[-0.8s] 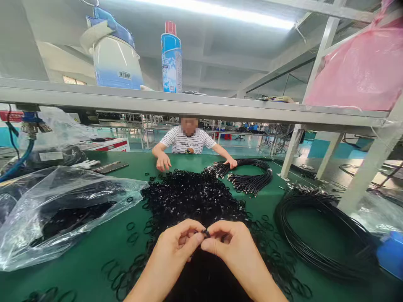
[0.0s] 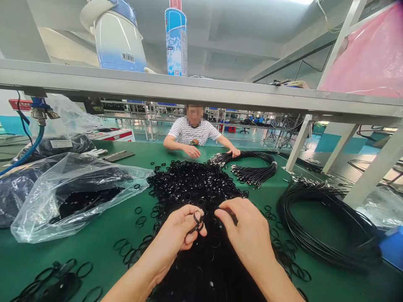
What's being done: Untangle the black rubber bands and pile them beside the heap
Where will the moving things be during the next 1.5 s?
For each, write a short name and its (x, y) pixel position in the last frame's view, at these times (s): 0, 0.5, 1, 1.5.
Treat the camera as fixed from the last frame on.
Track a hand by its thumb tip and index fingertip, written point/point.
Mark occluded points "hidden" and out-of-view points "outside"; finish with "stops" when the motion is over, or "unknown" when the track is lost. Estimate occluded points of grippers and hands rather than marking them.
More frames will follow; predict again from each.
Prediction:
small tangle of black rubber bands: (198, 221) (201, 216) (204, 212) hidden
left hand: (205, 210)/(204, 218) (202, 220)/(206, 206) (204, 214)/(208, 204) (149, 220)/(161, 207)
right hand: (220, 212)/(219, 213) (228, 217)/(219, 215) (231, 222)/(225, 228) (229, 241)/(214, 246)

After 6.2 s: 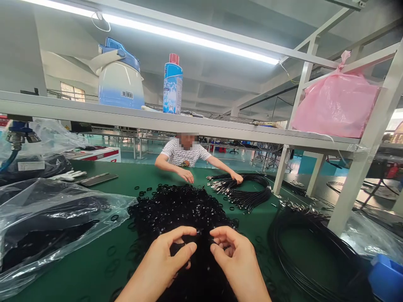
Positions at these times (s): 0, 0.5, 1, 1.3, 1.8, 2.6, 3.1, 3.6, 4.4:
bunch of tangled black rubber bands: (196, 237) (187, 249) (193, 245) (195, 249) (192, 244) (191, 254) (182, 243) (185, 258) (190, 263)
left hand: (200, 241)/(196, 236) (201, 246)/(196, 257) (201, 245)/(196, 253) (203, 246)/(199, 256) (202, 239)/(199, 253) (202, 235)/(201, 260) (194, 231)/(188, 241) (202, 241)/(194, 259) (207, 249)/(201, 264)
right hand: (214, 245)/(209, 237) (213, 249)/(207, 244) (211, 248)/(203, 241) (201, 253)/(204, 247) (218, 244)/(211, 240) (202, 255)/(196, 255) (215, 237)/(212, 238) (218, 235)/(216, 234) (214, 239)/(210, 236)

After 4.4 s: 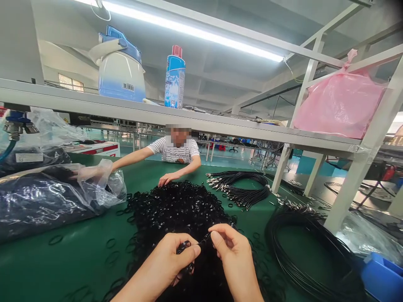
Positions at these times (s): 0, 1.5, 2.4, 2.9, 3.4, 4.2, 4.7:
bunch of tangled black rubber bands: (188, 256) (187, 254) (179, 256) (169, 263) (174, 264) (169, 249) (184, 262)
left hand: (206, 243)/(200, 258) (205, 248)/(198, 261) (190, 249)/(192, 247) (184, 242)/(189, 246) (189, 230)/(195, 243) (182, 216)/(189, 228) (202, 240)/(202, 250)
right hand: (213, 233)/(208, 231) (228, 226)/(223, 222) unknown

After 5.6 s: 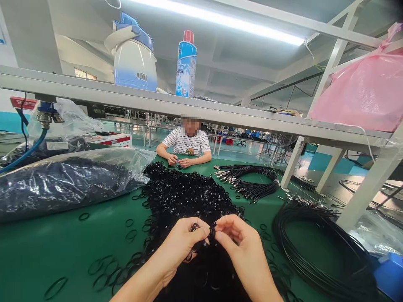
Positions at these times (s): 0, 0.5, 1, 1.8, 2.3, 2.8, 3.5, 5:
bunch of tangled black rubber bands: (201, 239) (201, 238) (196, 238) (200, 238) (199, 239) (204, 241) (202, 244) (188, 233)
left hand: (212, 226)/(210, 236) (213, 224)/(208, 238) (210, 216)/(208, 226) (216, 226)/(211, 239) (215, 225)/(211, 237) (222, 231)/(219, 226) (218, 233)/(212, 245) (202, 210)/(202, 222)
right hand: (218, 234)/(215, 228) (220, 233)/(216, 231) (230, 230)/(220, 229) (219, 231)/(216, 230) (224, 226)/(221, 232) (221, 230)/(216, 231) (220, 232)/(213, 231) (220, 234)/(210, 240)

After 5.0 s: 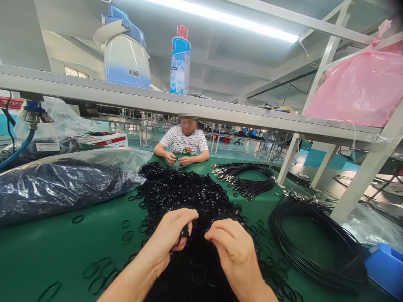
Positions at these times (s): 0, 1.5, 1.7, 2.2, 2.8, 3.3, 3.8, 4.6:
bunch of tangled black rubber bands: (184, 233) (206, 239) (206, 238) (201, 239) (200, 235) (204, 232) (190, 227) (201, 236)
left hand: (199, 210)/(199, 222) (212, 225)/(212, 233) (211, 225)/(213, 228) (211, 221)/(212, 225) (210, 223)/(206, 234) (216, 226)/(214, 228) (204, 216)/(198, 224) (216, 224)/(209, 236)
right hand: (217, 233)/(207, 239) (223, 226)/(213, 223) (228, 226)/(215, 219) (213, 235)/(207, 227) (216, 230)/(214, 224) (218, 228)/(216, 221) (220, 226)/(219, 218) (215, 231)/(207, 226)

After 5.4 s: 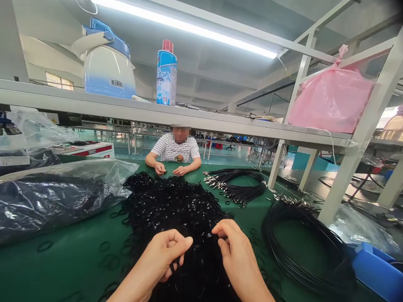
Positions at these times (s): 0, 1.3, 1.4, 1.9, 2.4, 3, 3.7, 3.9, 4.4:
bunch of tangled black rubber bands: (177, 258) (185, 249) (184, 251) (182, 251) (164, 239) (180, 258) (184, 262) (189, 263) (190, 249)
left hand: (196, 232)/(184, 250) (192, 248)/(199, 245) (193, 251)/(199, 250) (196, 234)/(193, 248) (181, 230)/(175, 227) (185, 230)/(189, 230) (192, 231)/(197, 234) (202, 239)/(202, 243) (207, 244)/(202, 250)
right hand: (225, 241)/(214, 235) (200, 246)/(206, 241) (202, 245)/(207, 240) (205, 249)/(202, 247) (201, 255)/(199, 264) (192, 261)/(180, 256) (207, 241)/(202, 232) (207, 240)/(201, 231) (212, 240)/(202, 239)

